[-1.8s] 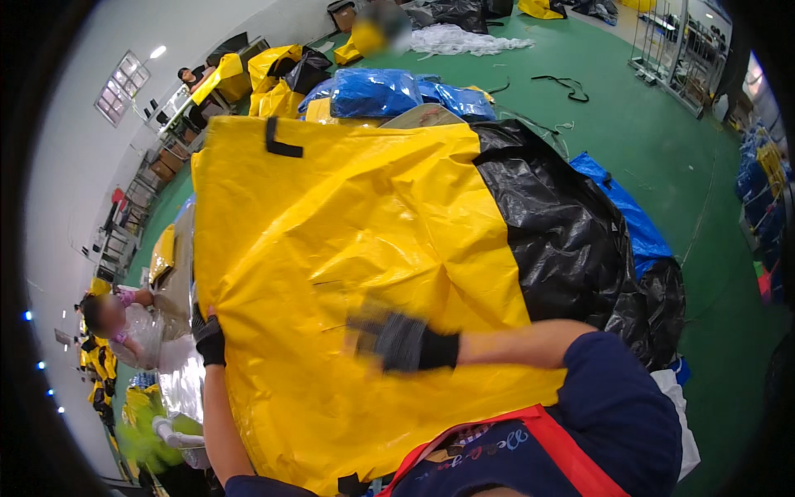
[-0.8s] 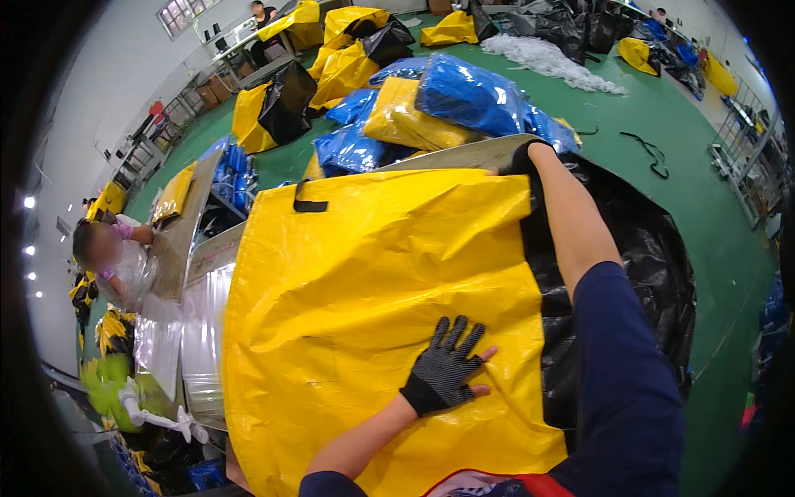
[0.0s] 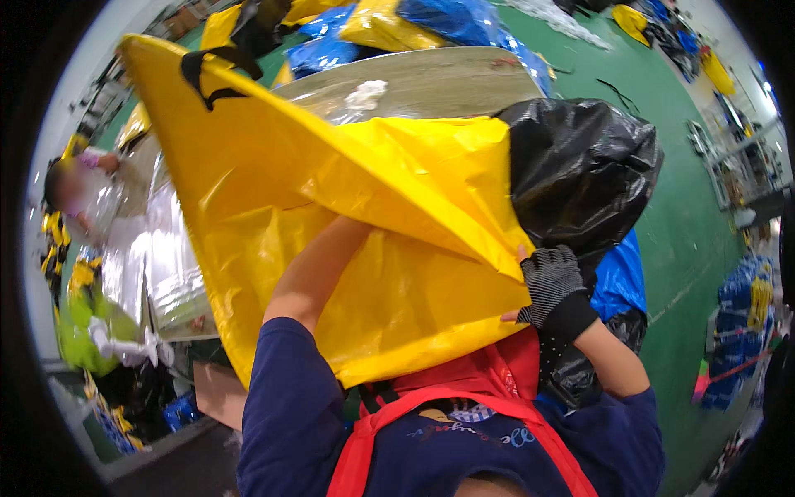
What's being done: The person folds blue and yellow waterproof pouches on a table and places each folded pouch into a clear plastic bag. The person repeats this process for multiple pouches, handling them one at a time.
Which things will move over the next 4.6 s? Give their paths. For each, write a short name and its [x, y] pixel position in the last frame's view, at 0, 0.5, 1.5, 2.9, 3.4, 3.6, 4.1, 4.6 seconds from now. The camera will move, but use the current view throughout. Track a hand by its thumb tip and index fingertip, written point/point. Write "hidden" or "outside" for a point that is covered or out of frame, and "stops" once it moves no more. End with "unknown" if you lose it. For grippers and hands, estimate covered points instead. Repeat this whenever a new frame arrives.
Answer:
yellow and black waterproof pouch: [416, 224] [407, 233] [352, 266] [431, 250] [471, 237] [469, 242] [478, 253] [479, 259]
left hand: [413, 187]/[416, 160] [311, 238]/[298, 223] [271, 382]/[266, 383] [255, 283]/[242, 254] [476, 218]/[474, 179] [468, 214]/[468, 178] [449, 193]/[451, 159] [498, 244]/[511, 216]
right hand: [510, 305]/[521, 249] [499, 323]/[480, 304] [363, 318]/[333, 306] [530, 165]/[548, 141] [582, 172]/[591, 152] [596, 169]/[599, 155] [555, 295]/[550, 288] [566, 301]/[566, 282]

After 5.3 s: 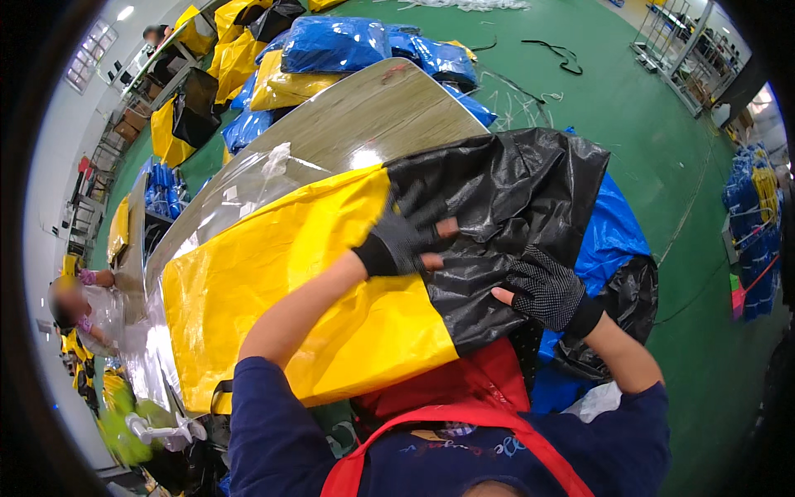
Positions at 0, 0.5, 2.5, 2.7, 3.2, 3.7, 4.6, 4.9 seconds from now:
yellow and black waterproof pouch: [379, 267] [334, 275] [374, 263] [372, 264] [310, 287] [286, 300] [302, 284] [308, 295]
left hand: [442, 258]/[454, 224] [284, 327]/[298, 308] [424, 243]/[405, 204] [437, 235]/[421, 194] [414, 260]/[408, 230] [320, 310]/[314, 281] [267, 300]/[266, 283] [280, 328]/[274, 317]
right hand: [511, 300]/[497, 292] [467, 184]/[480, 173] [501, 167]/[522, 167] [568, 159]/[565, 156] [376, 263]/[356, 225] [313, 311]/[284, 300] [377, 283]/[370, 263] [403, 285]/[396, 263]

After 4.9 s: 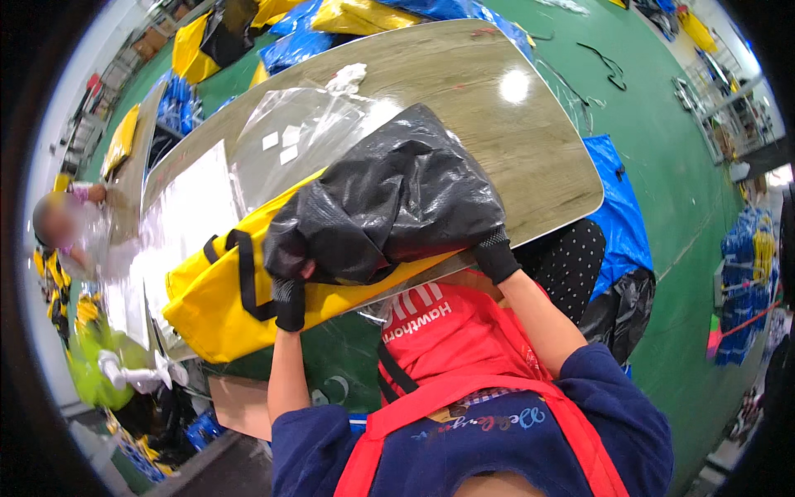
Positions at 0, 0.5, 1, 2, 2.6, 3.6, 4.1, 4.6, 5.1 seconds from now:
yellow and black waterproof pouch: [354, 230] [312, 248] [318, 239] [390, 187] [399, 194] [394, 225] [388, 212] [505, 154] [493, 207]
left hand: [309, 264]/[302, 251] [304, 264]/[285, 243] [205, 290]/[194, 292] [449, 144]/[442, 132] [462, 171]/[437, 135] [442, 159]/[443, 120] [314, 255]/[319, 245] [533, 223]/[523, 132] [436, 135]/[434, 138]
right hand: [462, 238]/[459, 214] [336, 270]/[320, 219] [327, 267]/[299, 223] [313, 292]/[300, 262] [330, 302]/[321, 274] [446, 183]/[448, 158] [453, 268]/[440, 206] [556, 211]/[541, 186] [541, 257]/[537, 235]

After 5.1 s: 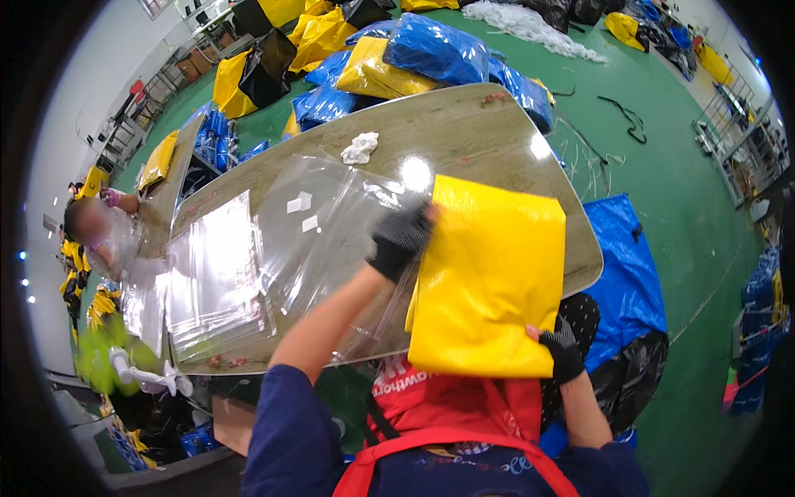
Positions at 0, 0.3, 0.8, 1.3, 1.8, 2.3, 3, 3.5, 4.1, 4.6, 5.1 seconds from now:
yellow and black waterproof pouch: [487, 280] [501, 289] [496, 308] [489, 324] [465, 337] [390, 376] [387, 371] [395, 373] [398, 379] [396, 375] [389, 375]
clear plastic bag: [342, 255] [342, 255] [343, 270] [336, 278] [334, 285] [333, 273] [348, 256] [353, 244] [341, 272] [346, 255] [332, 272]
left hand: [432, 210]/[433, 211] [363, 155]/[356, 154] [371, 265]/[373, 246] [369, 268]/[372, 249] [354, 260]/[364, 244] [365, 324]/[366, 293] [337, 328]/[324, 301] [343, 330]/[330, 302] [361, 371]/[345, 349] [381, 351]/[364, 314] [320, 312]/[310, 300]
right hand: [529, 331]/[530, 308] [548, 342]/[552, 316] [556, 342]/[555, 309] [555, 351]/[550, 320] [526, 368]/[524, 342] [405, 247]/[426, 248] [438, 285]/[443, 286] [426, 283]/[443, 276] [443, 372]/[448, 332] [393, 369]/[396, 321] [419, 337]/[431, 294]

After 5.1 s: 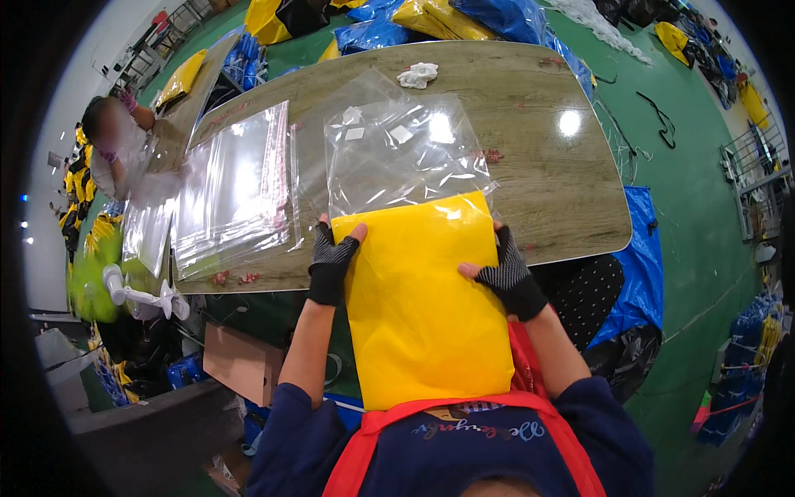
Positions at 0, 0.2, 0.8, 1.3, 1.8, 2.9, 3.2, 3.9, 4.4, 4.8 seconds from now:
yellow and black waterproof pouch: [422, 302] [436, 306] [446, 308] [455, 305] [480, 307] [494, 310] [490, 311] [461, 287] [450, 298] [478, 238]
clear plastic bag: [407, 168] [420, 198] [460, 198] [459, 207] [489, 206] [493, 262] [493, 277] [462, 254] [449, 263] [454, 189]
left hand: [357, 226]/[344, 214] [390, 301]/[385, 280] [389, 296]/[392, 277] [418, 365]/[400, 325] [426, 297]/[427, 267] [449, 322]/[452, 291] [439, 277]/[442, 260] [420, 376]/[417, 329] [410, 354]/[402, 326] [452, 354]/[445, 312]
right hand: [467, 262]/[481, 223] [485, 323]/[489, 290] [517, 315]/[511, 311] [499, 352]/[514, 313] [543, 324]/[543, 268] [574, 267]/[558, 250] [558, 292]/[548, 268] [508, 354]/[519, 329] [492, 363]/[492, 335] [561, 342]/[577, 284]

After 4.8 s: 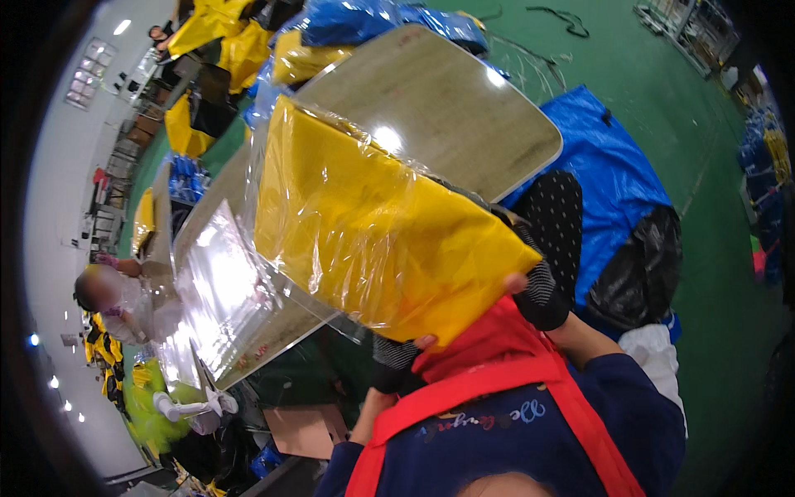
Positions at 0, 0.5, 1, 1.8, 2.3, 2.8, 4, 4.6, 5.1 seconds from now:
yellow and black waterproof pouch: [385, 230] [362, 184] [358, 117] [373, 125] [369, 99] [373, 78] [396, 131] [340, 182] [300, 242]
clear plastic bag: [342, 205] [296, 179] [318, 95] [261, 102] [330, 79] [345, 55] [390, 150] [335, 183] [246, 177]
left hand: [433, 338]/[412, 304] [383, 256]/[337, 229] [563, 257]/[543, 190] [440, 157]/[417, 67] [454, 212]/[414, 161] [437, 210]/[389, 182] [282, 135]/[250, 93] [195, 179]/[228, 155] [88, 250]/[132, 209]
right hand: [497, 280]/[496, 217] [469, 202]/[480, 164] [507, 141]/[504, 113] [477, 158]/[505, 121] [517, 128]/[519, 104] [521, 131]/[486, 117] [508, 107]/[539, 43] [437, 57]/[420, 57] outside

